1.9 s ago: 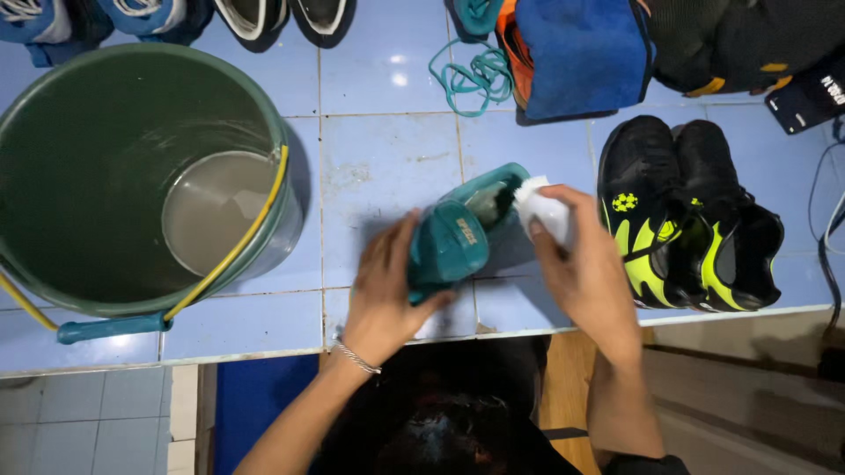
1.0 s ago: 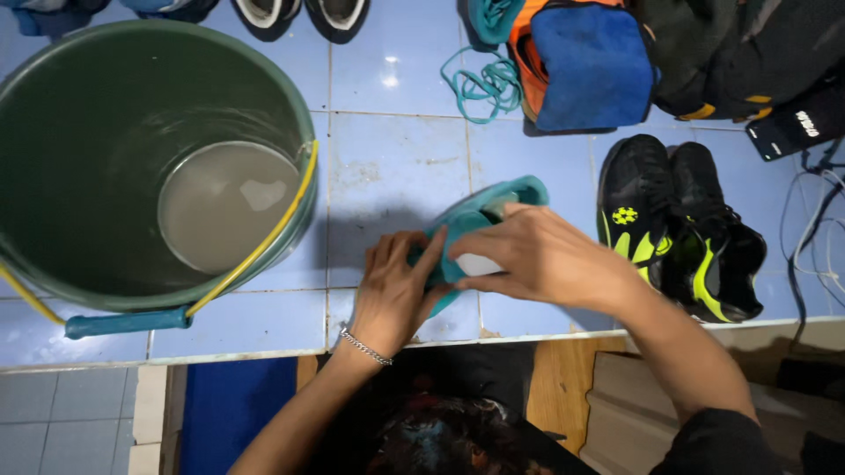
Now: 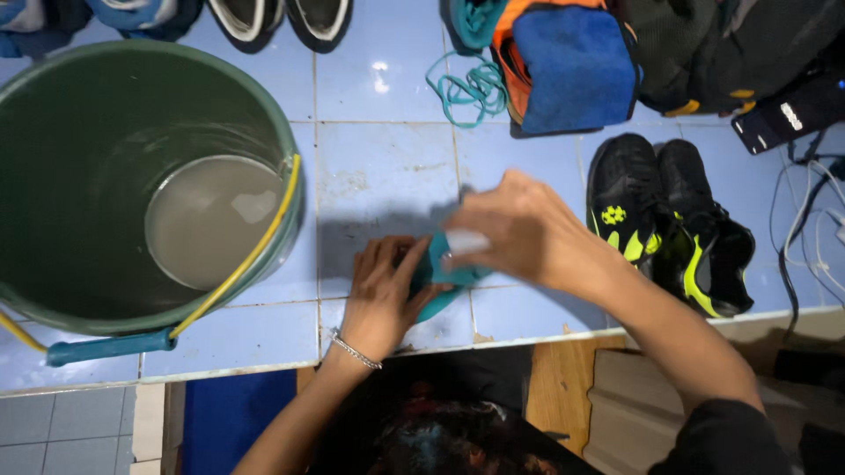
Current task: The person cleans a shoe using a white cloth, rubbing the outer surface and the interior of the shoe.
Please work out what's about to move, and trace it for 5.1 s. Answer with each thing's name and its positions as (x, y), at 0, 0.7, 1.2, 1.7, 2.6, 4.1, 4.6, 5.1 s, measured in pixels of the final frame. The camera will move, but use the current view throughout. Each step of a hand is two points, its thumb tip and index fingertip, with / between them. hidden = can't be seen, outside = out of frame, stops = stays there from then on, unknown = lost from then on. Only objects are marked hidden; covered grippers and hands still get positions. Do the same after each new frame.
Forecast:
teal shoe: (457, 257) (451, 244) (455, 244) (457, 245) (457, 240) (466, 236) (467, 234) (462, 239)
white scrubbing brush: (469, 244) (466, 240) (471, 279) (516, 195) (506, 215) (481, 262) (483, 263) (478, 227)
left hand: (441, 288)/(430, 239) (435, 279)/(430, 232) (429, 281)/(432, 238) (426, 285)/(429, 237) (465, 265)/(441, 204) (452, 277)/(446, 212) (453, 277)/(447, 212) (460, 275)/(444, 213)
right hand: (441, 267)/(449, 232) (443, 255)/(446, 240) (446, 301)/(452, 281) (485, 205)/(491, 181) (491, 217)/(483, 197) (450, 283)/(454, 274) (455, 285)/(474, 276) (453, 247)/(450, 239)

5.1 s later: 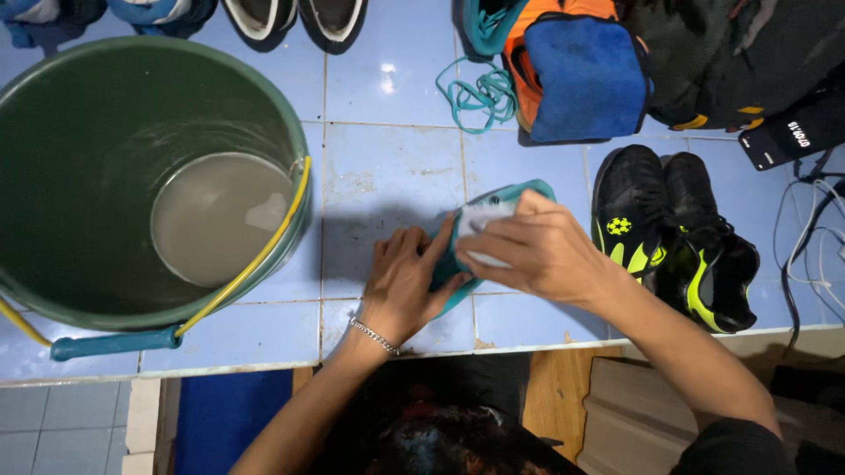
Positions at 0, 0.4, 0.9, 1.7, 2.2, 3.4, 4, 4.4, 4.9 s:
white scrubbing brush: (487, 236) (485, 251) (485, 269) (482, 233) (491, 273) (489, 247) (493, 237) (495, 275) (510, 271)
right hand: (461, 255)/(459, 248) (466, 272)/(460, 249) (458, 290)/(459, 280) (458, 251)/(455, 235) (467, 297)/(469, 284) (467, 271)/(467, 251) (468, 259)/(466, 243) (473, 297)/(472, 279) (485, 290)/(489, 278)

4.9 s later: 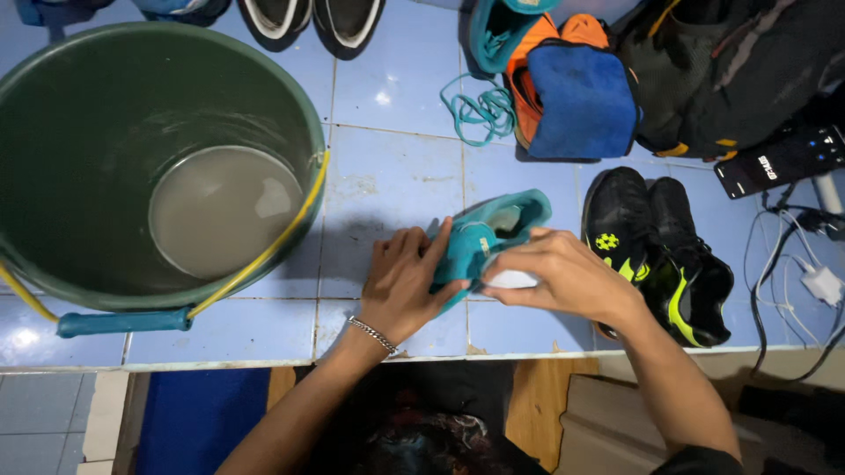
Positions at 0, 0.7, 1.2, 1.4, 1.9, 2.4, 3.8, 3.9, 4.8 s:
teal shoe: (470, 249) (465, 247) (461, 252) (461, 256) (471, 249) (467, 246) (481, 250) (480, 249) (490, 252)
white scrubbing brush: (510, 274) (480, 248) (486, 232) (498, 240) (541, 268) (524, 256) (555, 274) (560, 286) (525, 301)
left hand: (463, 288)/(449, 223) (459, 287)/(444, 218) (457, 293)/(442, 218) (453, 261)/(443, 234) (441, 231)/(438, 227) (446, 234)/(440, 226) (491, 225)/(459, 263) (480, 228)/(450, 263) (463, 255)/(435, 293)
right hand: (485, 292)/(490, 280) (451, 266)/(453, 247) (462, 247)/(463, 233) (477, 258)/(481, 240) (531, 274)/(555, 260) (505, 259)/(511, 251) (531, 265)/(553, 259) (540, 283)/(560, 283) (507, 293)/(522, 288)

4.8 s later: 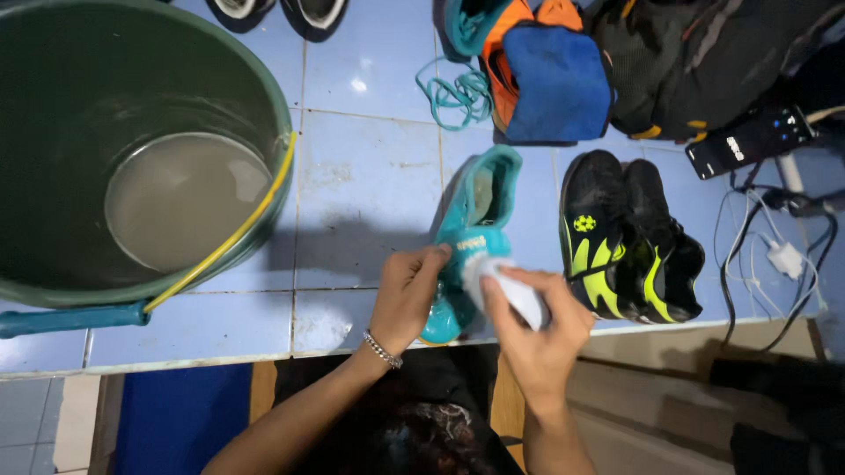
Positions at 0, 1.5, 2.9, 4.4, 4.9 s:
white scrubbing brush: (507, 289) (488, 296) (529, 278) (543, 279) (539, 277)
left hand: (445, 246)/(417, 284) (439, 263)/(425, 296) (429, 261)/(417, 294) (422, 269)/(438, 293) (433, 259)/(423, 292)
right hand: (489, 282)/(504, 276) (480, 293)/(498, 295) (515, 263)/(528, 262) (538, 264)/(557, 263) (530, 264)/(553, 268)

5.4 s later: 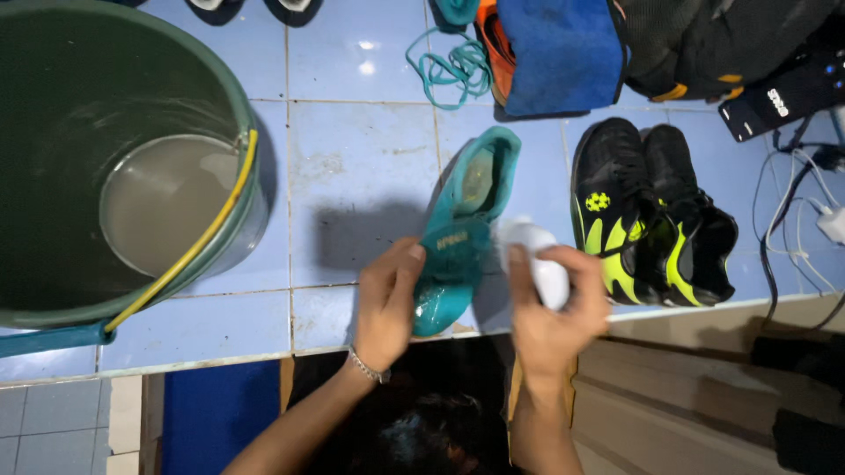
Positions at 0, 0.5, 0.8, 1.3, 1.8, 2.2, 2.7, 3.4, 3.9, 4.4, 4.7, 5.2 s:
white scrubbing brush: (535, 260) (537, 262) (509, 261) (480, 269) (477, 301) (485, 257) (464, 267) (474, 284) (490, 282) (505, 271) (477, 282) (503, 272)
left hand: (415, 250)/(401, 289) (407, 241)/(422, 281) (409, 241)/(421, 282) (405, 239)/(395, 279) (397, 242)/(387, 278) (394, 238)/(407, 282) (398, 234)/(413, 283) (402, 240)/(389, 282) (398, 243)/(386, 285) (401, 240)/(412, 290) (403, 246)/(412, 294) (406, 242)/(392, 284)
right hand: (517, 251)/(543, 258) (528, 252)/(549, 262) (500, 248)/(517, 254) (466, 262)/(490, 261) (456, 312)/(493, 316) (476, 246)/(489, 256) (450, 257)/(467, 268) (457, 281)/(479, 285) (475, 280)/(493, 286) (500, 265)/(519, 272) (463, 276)/(486, 284) (502, 266)/(522, 272)

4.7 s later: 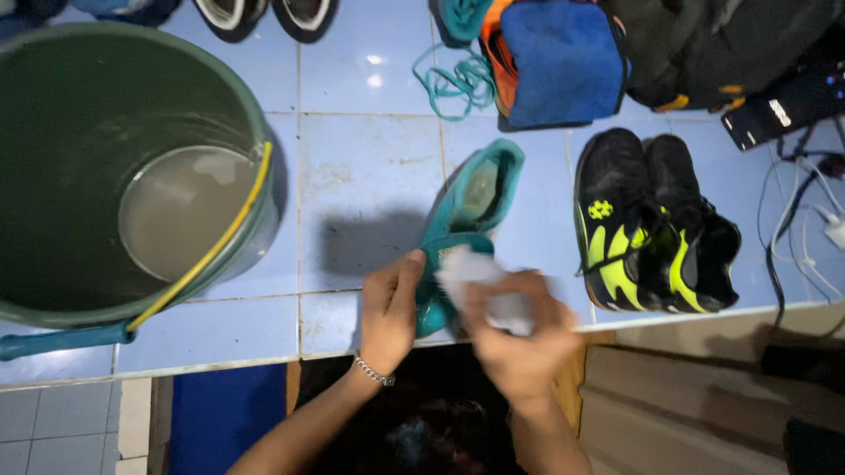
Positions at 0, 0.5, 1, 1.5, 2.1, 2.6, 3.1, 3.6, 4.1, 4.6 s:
white scrubbing brush: (483, 289) (508, 280) (544, 249) (533, 262) (480, 299) (467, 295) (512, 291) (500, 270) (518, 266) (542, 251)
left hand: (411, 254)/(420, 301) (415, 250)/(401, 290) (429, 275)/(453, 259) (411, 245)/(414, 290) (410, 247)/(414, 292) (402, 243)/(399, 294) (409, 242)/(409, 294) (404, 245)/(408, 299) (410, 248)/(408, 296) (405, 241)/(409, 277)
right hand: (470, 283)/(492, 291) (507, 274)/(527, 280) (543, 238)/(564, 247) (526, 253)/(543, 257) (455, 305)/(476, 312) (446, 300)/(468, 303) (538, 272)/(538, 288) (490, 261)/(509, 271) (511, 252)/(533, 259) (532, 237)/(558, 245)

